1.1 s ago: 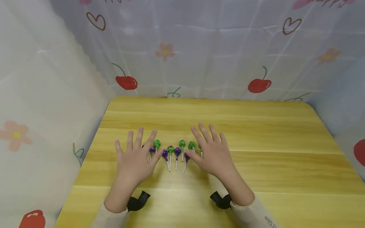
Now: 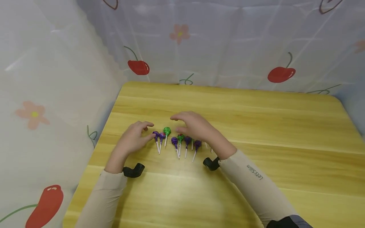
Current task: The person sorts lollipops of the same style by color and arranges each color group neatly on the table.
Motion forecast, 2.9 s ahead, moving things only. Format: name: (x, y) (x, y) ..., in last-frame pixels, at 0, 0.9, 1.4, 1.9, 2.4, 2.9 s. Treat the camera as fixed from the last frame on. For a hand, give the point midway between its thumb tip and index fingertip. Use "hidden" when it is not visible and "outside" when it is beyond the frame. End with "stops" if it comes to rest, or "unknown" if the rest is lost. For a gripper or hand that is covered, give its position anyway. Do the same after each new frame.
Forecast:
green lollipop: (167, 136) (167, 136) (167, 132) (166, 124) (150, 114) (150, 115)
green lollipop: (180, 142) (180, 142) (180, 141) (180, 140) (180, 140) (175, 126)
left hand: (157, 130) (163, 127) (172, 128) (170, 120) (153, 109) (154, 111)
right hand: (175, 125) (179, 124) (179, 136) (179, 138) (179, 138) (175, 124)

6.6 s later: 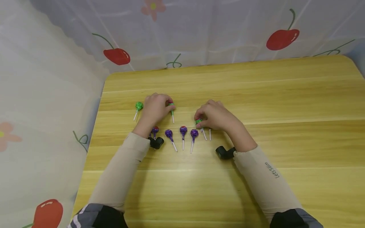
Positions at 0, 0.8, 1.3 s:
green lollipop: (201, 127) (187, 110) (186, 110)
right hand: (197, 124) (185, 105) (184, 105)

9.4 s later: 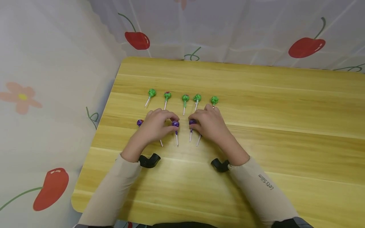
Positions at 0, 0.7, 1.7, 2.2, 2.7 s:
purple lollipop: (200, 137) (200, 137) (200, 137) (202, 133) (212, 135)
right hand: (191, 124) (188, 124) (190, 126) (200, 128) (209, 132)

